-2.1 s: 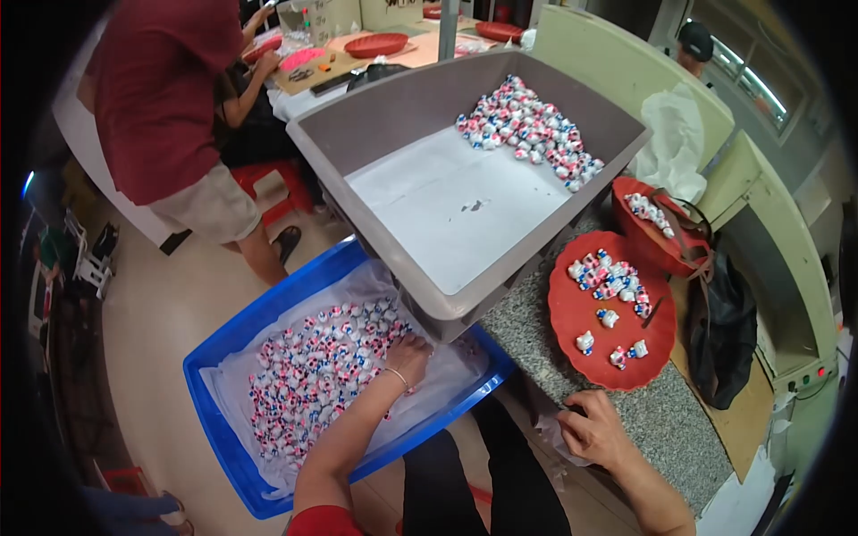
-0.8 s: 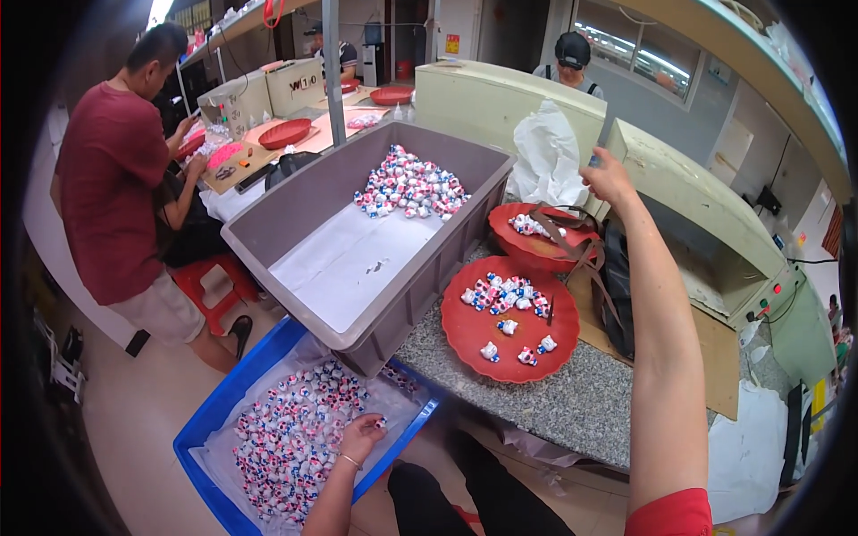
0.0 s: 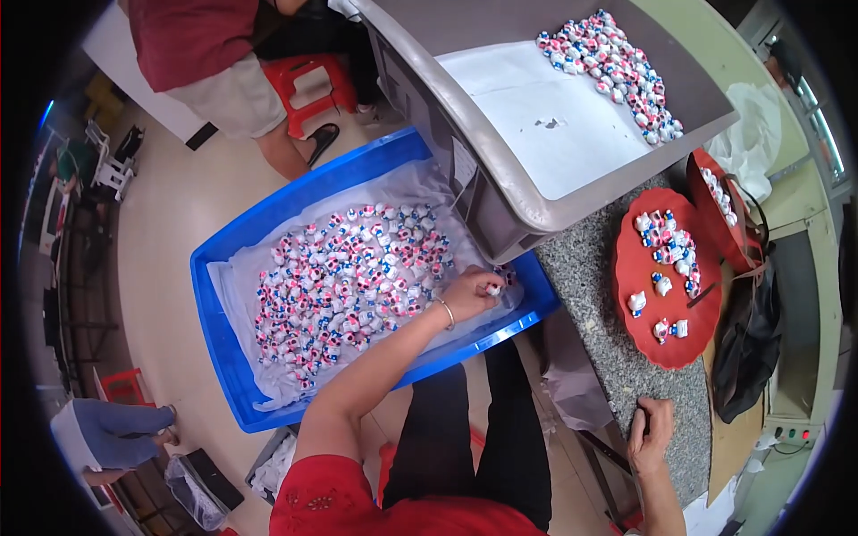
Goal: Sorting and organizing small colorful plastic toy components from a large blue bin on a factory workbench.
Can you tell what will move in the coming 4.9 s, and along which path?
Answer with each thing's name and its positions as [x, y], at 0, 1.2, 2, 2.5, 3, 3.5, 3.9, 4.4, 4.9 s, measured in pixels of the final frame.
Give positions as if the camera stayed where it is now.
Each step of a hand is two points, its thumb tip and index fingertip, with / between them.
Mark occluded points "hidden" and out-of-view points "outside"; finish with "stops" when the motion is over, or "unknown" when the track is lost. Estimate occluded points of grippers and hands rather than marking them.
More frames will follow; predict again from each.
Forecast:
left hand: [496, 297]/[501, 280] [511, 291]/[513, 287] [530, 289]/[527, 283] [467, 345]/[467, 334] [419, 408]/[417, 398] [396, 283]/[396, 285] [429, 227]/[427, 210] [430, 226]/[423, 211] [447, 210]/[439, 193]
right hand: [646, 411]/[645, 403] [647, 392]/[646, 386] [679, 404]/[681, 396] unknown

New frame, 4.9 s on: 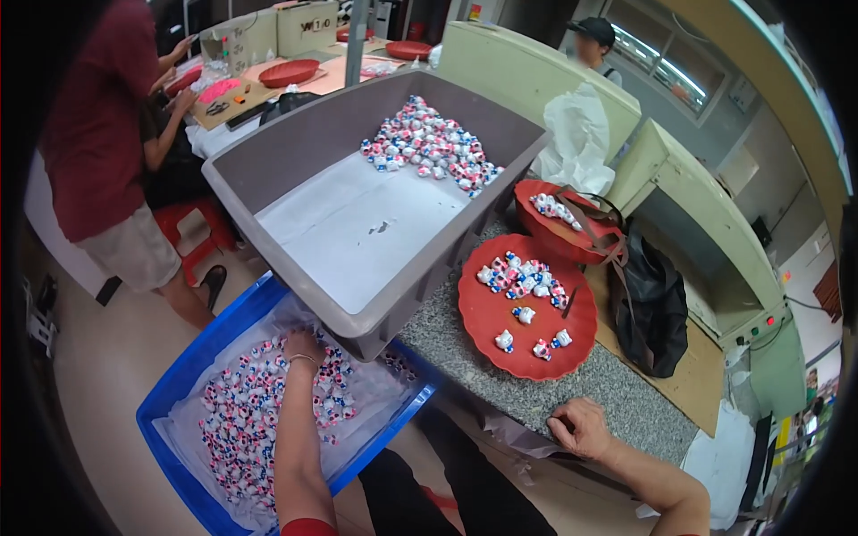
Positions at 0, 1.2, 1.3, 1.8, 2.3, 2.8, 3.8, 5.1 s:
small white, pink and blue toy figure: hidden [281, 337] [281, 327] [283, 316] hidden hidden hidden hidden
left hand: [322, 345]/[312, 332] [285, 342]/[283, 330] [280, 336]/[282, 326] [285, 328]/[283, 317] [288, 321]/[291, 314] [295, 331]/[297, 327] [310, 355]/[318, 347] [349, 383]/[353, 380]
right hand: [551, 423]/[558, 420] [524, 465]/[529, 461] [516, 464]/[521, 460] [505, 453]/[510, 449] [504, 442]/[511, 438] [504, 452]/[512, 446] [502, 454]/[508, 452] [513, 449]/[518, 450]

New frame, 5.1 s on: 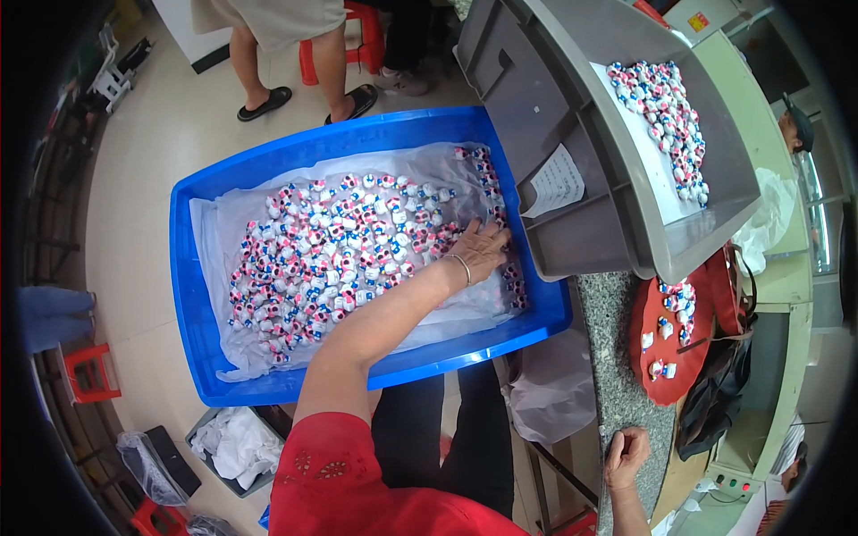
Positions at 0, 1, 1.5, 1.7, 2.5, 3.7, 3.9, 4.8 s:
left hand: [491, 263]/[495, 263] [500, 298]/[506, 299] [453, 175]/[458, 165] [454, 155]/[459, 145] [475, 192]/[481, 175] [439, 196]/[443, 185] [448, 194]/[451, 181] [532, 279]/[531, 274]
right hand: [620, 435]/[623, 438] [621, 438]/[624, 442] [618, 439]/[621, 440] [614, 425]/[617, 426] [611, 429]/[614, 429] [623, 431]/[626, 438] [623, 429]/[627, 435] [638, 425]/[642, 430]

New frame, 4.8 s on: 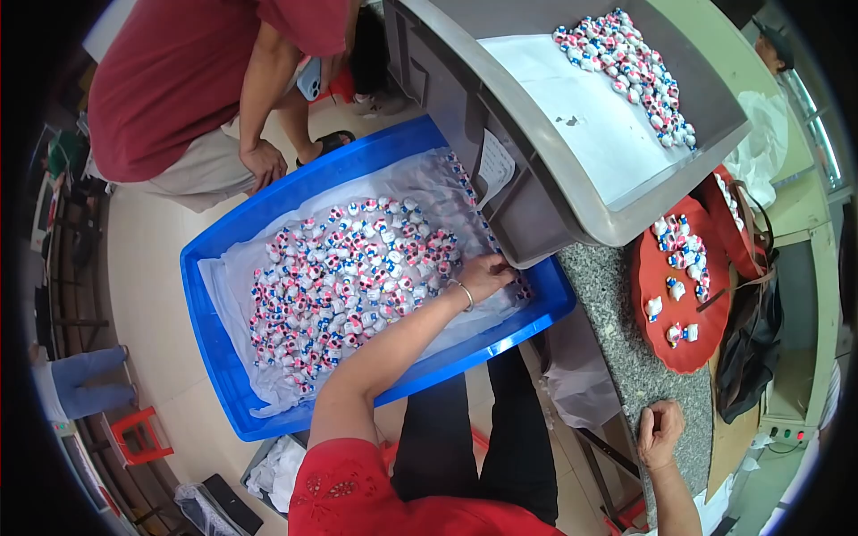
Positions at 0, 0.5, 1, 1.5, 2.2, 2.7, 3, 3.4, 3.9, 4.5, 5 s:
small white, pink and blue toy figure: [501, 269] [520, 287] [516, 289] hidden hidden hidden hidden hidden hidden hidden hidden
left hand: [513, 273]/[513, 268] [526, 293]/[530, 287] [514, 304]/[515, 301] [438, 257]/[442, 247] [417, 234]/[409, 207] unknown
right hand: [649, 408]/[653, 413] [647, 400]/[653, 404] [648, 410]/[652, 416] [649, 435]/[653, 435] [700, 398]/[706, 400] [804, 415]/[799, 410] [756, 502]/[749, 496] [753, 487]/[748, 481] [725, 493]/[721, 486] [707, 492]/[704, 487] [696, 491]/[693, 487]

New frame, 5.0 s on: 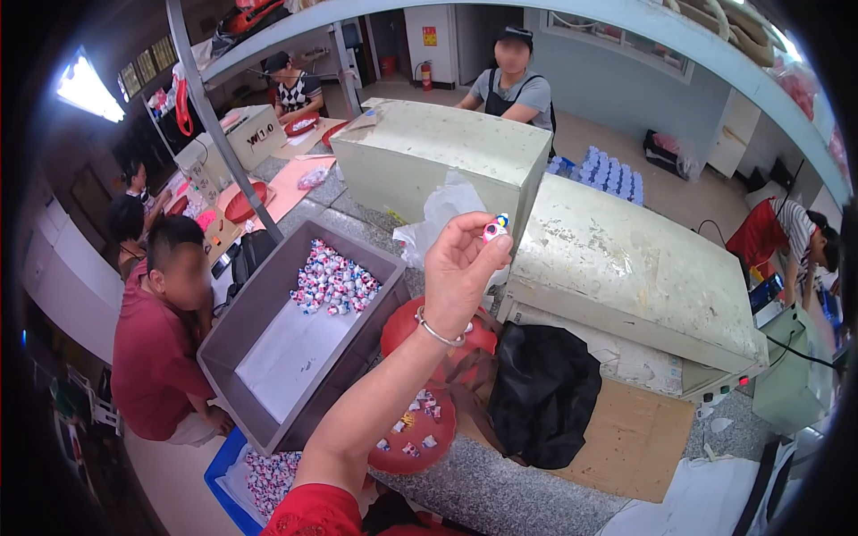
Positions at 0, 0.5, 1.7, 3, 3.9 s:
small white, pink and blue toy figure: [495, 229] [439, 297] [250, 409] [303, 473] [286, 483]
left hand: [502, 238]/[497, 220] [449, 316]/[435, 284] [258, 421]/[244, 401] [302, 479]/[303, 469] [288, 488]/[286, 481]
right hand: outside outside outside [372, 490]/[377, 493] [368, 512]/[378, 516]

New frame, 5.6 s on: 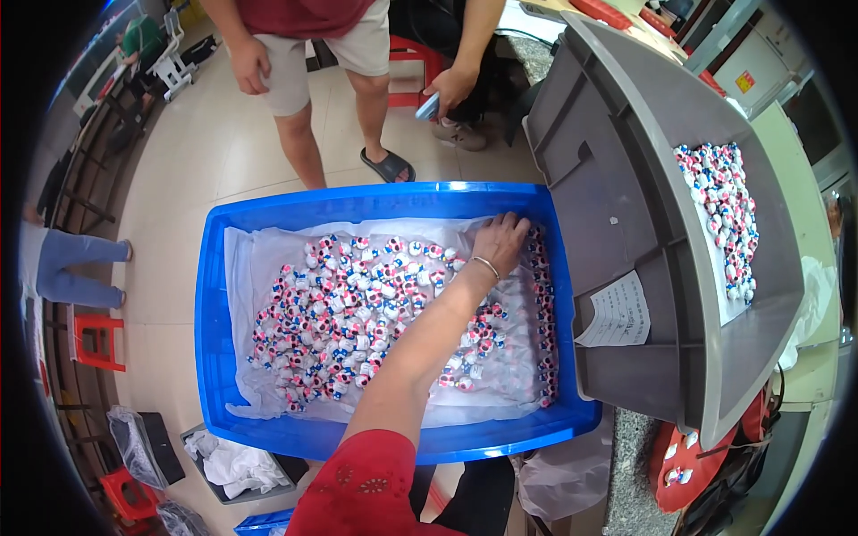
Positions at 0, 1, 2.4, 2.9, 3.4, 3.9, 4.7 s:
small white, pink and blue toy figure: hidden hidden hidden [499, 256] [523, 241] [520, 245] hidden
small white, pink and blue toy figure: hidden hidden hidden hidden hidden [507, 284] [522, 258]
left hand: [513, 241]/[517, 228] [478, 299]/[486, 294] [488, 294]/[494, 290] [492, 280]/[506, 272] [514, 251]/[521, 239] [509, 289]/[511, 279] [519, 276]/[521, 264]

